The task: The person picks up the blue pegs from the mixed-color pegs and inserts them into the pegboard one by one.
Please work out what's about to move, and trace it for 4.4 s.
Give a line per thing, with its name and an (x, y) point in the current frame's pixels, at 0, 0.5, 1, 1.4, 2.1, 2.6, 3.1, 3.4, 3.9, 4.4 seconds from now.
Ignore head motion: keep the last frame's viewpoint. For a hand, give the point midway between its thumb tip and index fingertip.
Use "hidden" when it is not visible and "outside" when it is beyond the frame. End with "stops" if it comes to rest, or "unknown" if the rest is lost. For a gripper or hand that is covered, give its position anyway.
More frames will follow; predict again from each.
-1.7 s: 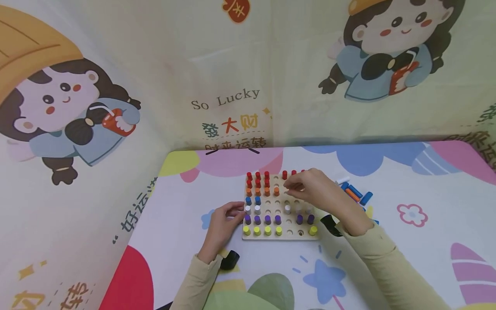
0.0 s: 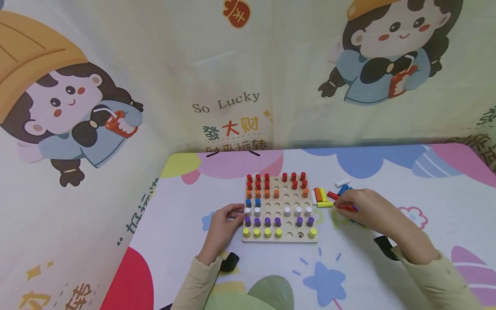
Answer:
blue cylindrical peg: (356, 214) (356, 214) (357, 216) (357, 216) (357, 215) (357, 216) (356, 216) (353, 214) (347, 207) (339, 204)
right hand: (339, 214) (353, 221) (356, 224) (354, 226) (354, 225) (354, 225) (351, 225) (348, 222) (346, 215) (339, 210)

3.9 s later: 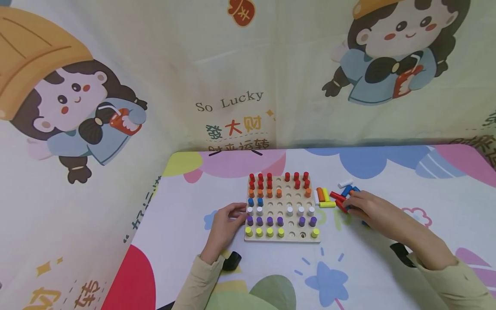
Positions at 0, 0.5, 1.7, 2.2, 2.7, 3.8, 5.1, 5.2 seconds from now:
blue cylindrical peg: (350, 208) (342, 204) (325, 199) (315, 193) (304, 189) (279, 190) (268, 199) (269, 199)
right hand: (349, 215) (342, 211) (319, 197) (310, 192) (300, 189) (278, 191) (266, 201) (266, 202)

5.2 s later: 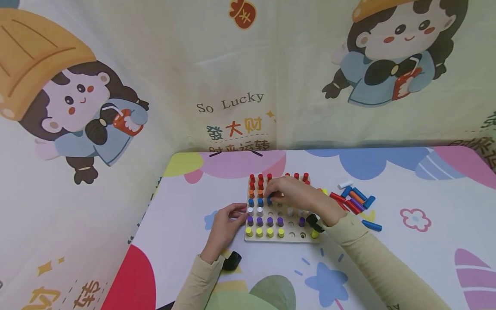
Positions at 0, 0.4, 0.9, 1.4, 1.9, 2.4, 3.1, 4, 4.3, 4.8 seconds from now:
right hand: (267, 203) (268, 204) (267, 207) (267, 206) (268, 205) (277, 205) (294, 209) (321, 213) (331, 216) (343, 221)

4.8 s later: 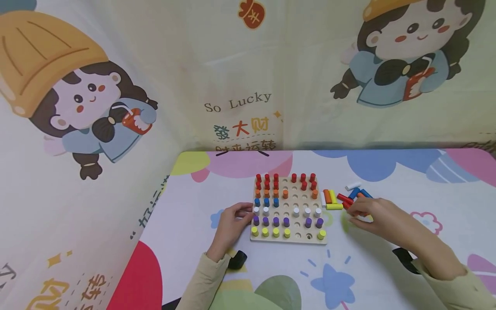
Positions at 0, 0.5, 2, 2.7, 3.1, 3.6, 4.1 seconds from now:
blue cylindrical peg: hidden hidden (372, 224) (362, 213) (357, 208) (346, 200) (339, 197)
right hand: (350, 223) (362, 227) (373, 231) (359, 219) (356, 215) (346, 207) (338, 202)

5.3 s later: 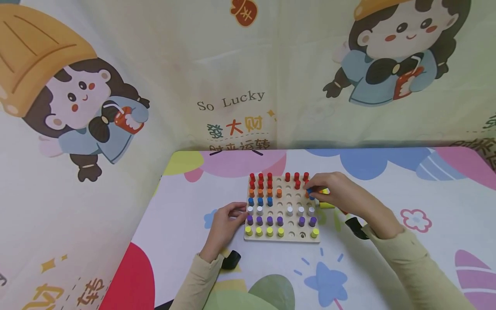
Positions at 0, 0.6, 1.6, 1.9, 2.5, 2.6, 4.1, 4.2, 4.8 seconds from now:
blue cylindrical peg: (312, 191) (299, 193) (287, 195) (284, 197) (280, 198) stops
right hand: (309, 197) (299, 196) (286, 199) (282, 200) (278, 202) (278, 202) stops

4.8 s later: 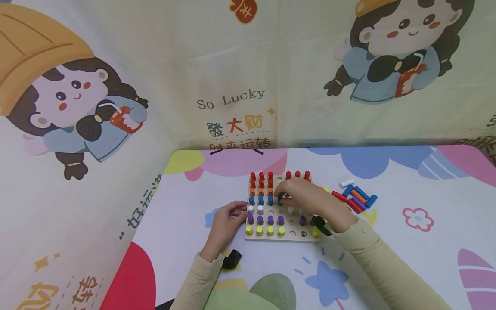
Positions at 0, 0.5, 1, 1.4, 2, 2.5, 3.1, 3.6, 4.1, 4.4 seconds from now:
right hand: (277, 205) (282, 204) (294, 202) (305, 199) (324, 198) (340, 203) (357, 205) (367, 209) stops

